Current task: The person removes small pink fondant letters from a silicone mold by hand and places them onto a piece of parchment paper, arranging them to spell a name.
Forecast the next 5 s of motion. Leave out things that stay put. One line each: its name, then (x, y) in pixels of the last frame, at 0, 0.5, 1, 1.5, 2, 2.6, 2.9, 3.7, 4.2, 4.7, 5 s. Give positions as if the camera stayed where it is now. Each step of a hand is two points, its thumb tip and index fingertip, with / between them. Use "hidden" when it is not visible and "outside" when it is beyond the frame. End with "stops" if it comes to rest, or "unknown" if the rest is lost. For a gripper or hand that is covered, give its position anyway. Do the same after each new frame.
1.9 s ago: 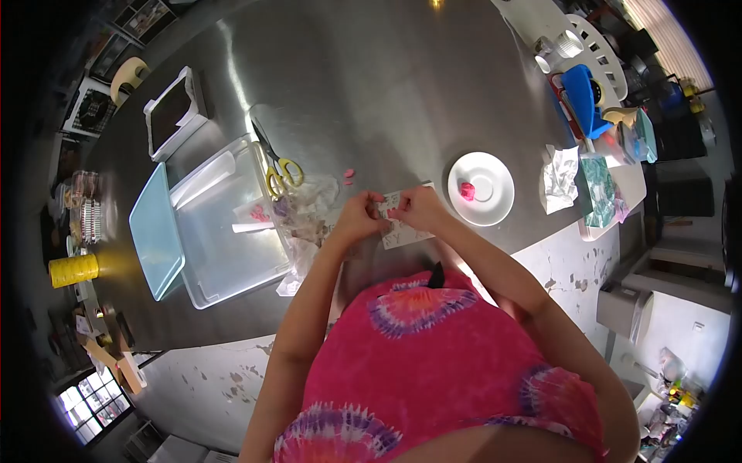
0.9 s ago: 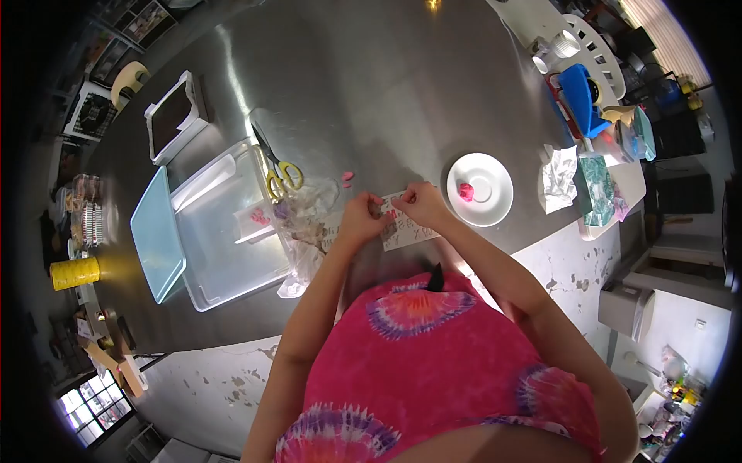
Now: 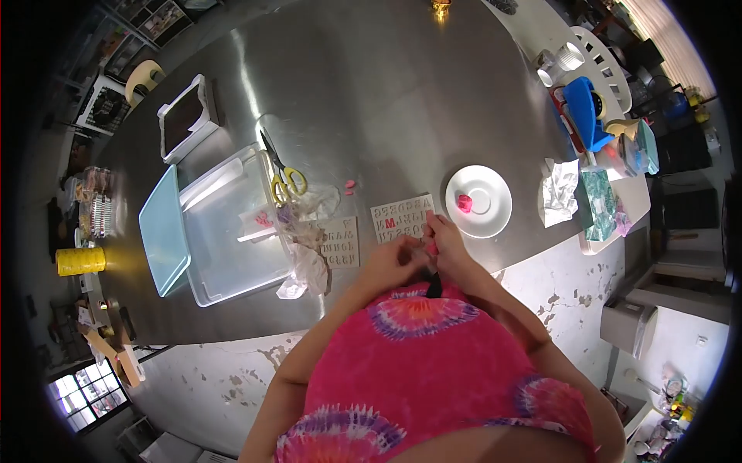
small piece of pink fondant: (430, 247) (426, 248) (441, 254) (445, 252) (432, 247) (416, 264) (416, 266) (384, 275) (392, 279) (406, 266) (407, 258)
left hand: (419, 254)/(409, 240) (423, 255)/(423, 249) (447, 257)/(445, 252) (449, 247)/(449, 247) (435, 247)/(434, 253) (410, 253)/(417, 272) (414, 257)/(417, 273) (388, 273)/(386, 266) (388, 283)/(391, 278) (402, 275)/(398, 267) (405, 262)/(403, 257)
right hand: (429, 210)/(425, 222) (429, 235)/(427, 237) (449, 243)/(444, 240) (454, 245)/(449, 242) (443, 243)/(437, 237) (421, 250)/(417, 250) (417, 254)/(414, 257) (391, 266)/(387, 277) (394, 280)/(394, 282) (406, 265)/(405, 272) (410, 255)/(406, 263)

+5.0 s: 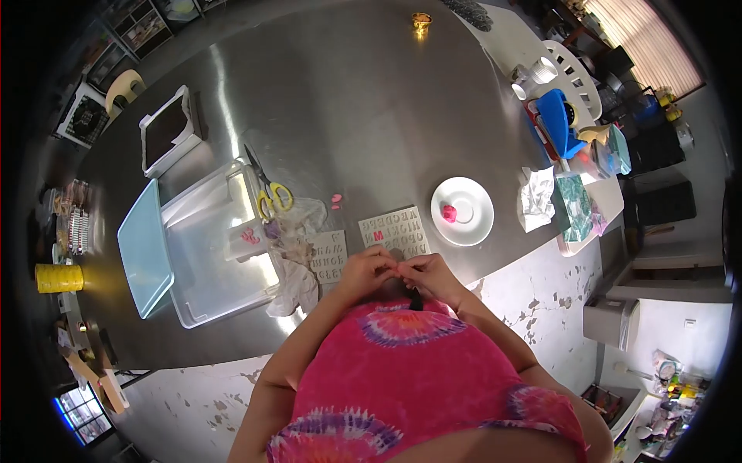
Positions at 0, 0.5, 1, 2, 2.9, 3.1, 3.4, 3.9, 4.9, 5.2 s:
white silicone uppercase alphabet mold: (394, 236) (394, 236) (394, 236) (394, 237) (397, 242) (402, 238) (411, 240) (402, 240) stops
small piece of pink fondant: (399, 269) (409, 251) (410, 241) (437, 217) (435, 219) (449, 227) (452, 246) (437, 261) (423, 261) (428, 257)
left hand: (397, 273)/(395, 267) (405, 254)/(406, 245) (405, 243)/(402, 238) (413, 272)/(413, 263) (367, 234)/(364, 225) (378, 219)/(381, 215) (407, 202)/(407, 196) (389, 223)/(392, 217) (419, 256)/(424, 265) (418, 257)/(420, 264)
right hand: (402, 266)/(397, 273) (413, 250)/(409, 254) (411, 237)/(409, 241) (427, 216)/(421, 207) (420, 228)/(420, 215) (435, 233)/(437, 224) (439, 250)/(442, 247) (436, 258)/(435, 256) (423, 261)/(423, 258) (427, 264)/(425, 256)

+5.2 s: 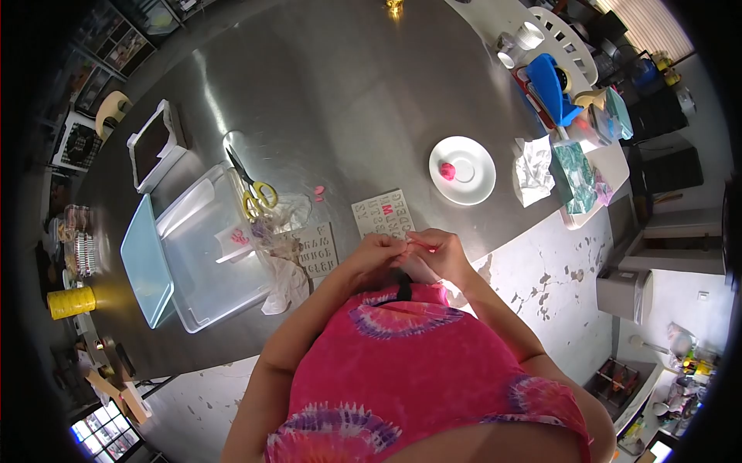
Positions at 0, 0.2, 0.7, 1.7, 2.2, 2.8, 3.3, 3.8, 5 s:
small piece of pink fondant: (415, 242) (420, 239) (422, 235) (422, 238) (420, 238) (422, 234) (423, 231) (413, 221) (425, 234)
left hand: (405, 243)/(408, 250) (408, 244)/(406, 242) (401, 240)/(406, 231) (402, 249)/(409, 241) (406, 250)/(406, 245) (401, 249)/(405, 244) (402, 251)/(412, 239) (404, 252)/(410, 243) (401, 233)/(405, 227)
right hand: (413, 249)/(411, 241) (417, 244)/(414, 238) (417, 238)/(413, 233) (417, 243)/(413, 231) (418, 241)/(415, 238) (417, 238)/(414, 234) (420, 238)/(415, 228) (414, 227)/(407, 212) (417, 237)/(418, 232)

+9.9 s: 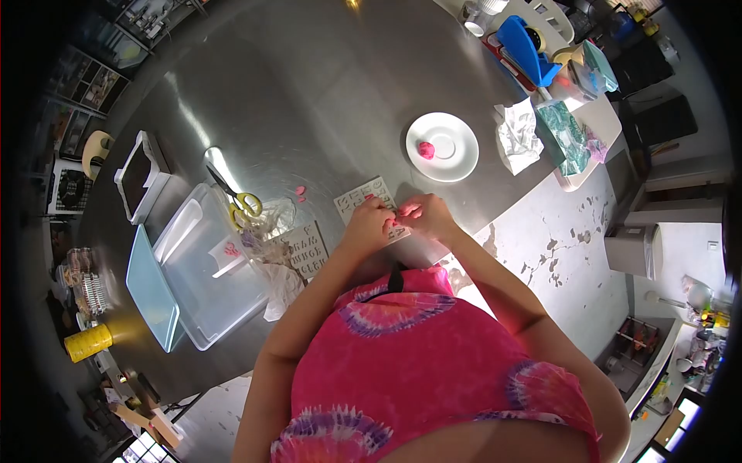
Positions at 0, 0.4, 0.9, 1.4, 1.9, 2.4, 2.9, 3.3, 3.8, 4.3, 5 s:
small piece of pink fondant: (410, 210) (408, 222) (409, 210) (396, 209) (392, 208) (391, 207) (399, 216) (402, 216) (399, 214) (403, 218) (410, 225)
left hand: (388, 221)/(390, 220) (387, 223)/(389, 221) (387, 226)/(390, 221) (392, 230)/(390, 221) (393, 230)/(390, 222) (393, 225)/(389, 224) (384, 230)/(387, 227) (385, 231)/(387, 225) (385, 229)/(385, 224) (384, 230)/(384, 223) (347, 201)/(351, 189)

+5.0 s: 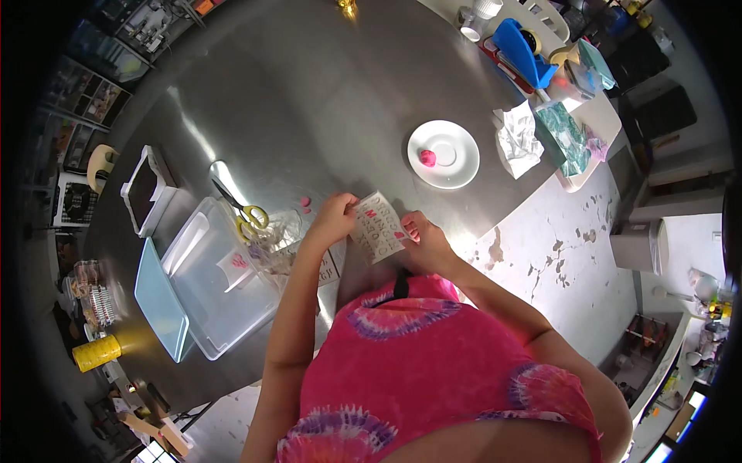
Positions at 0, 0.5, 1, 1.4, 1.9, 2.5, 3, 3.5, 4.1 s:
small piece of pink fondant: (414, 233) (411, 199) (400, 211) (398, 210) (398, 212) (403, 208) (404, 199) stops
left hand: (352, 212)/(356, 200) (343, 253)/(337, 245) (370, 217)/(370, 210) (385, 209)/(378, 206) (387, 213)/(380, 204) (387, 206)/(383, 203) stops
right hand: (405, 243)/(405, 221) (404, 205)/(403, 194) (394, 209)/(394, 206) (397, 209)/(393, 206) (398, 217)/(393, 211) (397, 219)/(395, 217) (395, 205)/(396, 203) stops

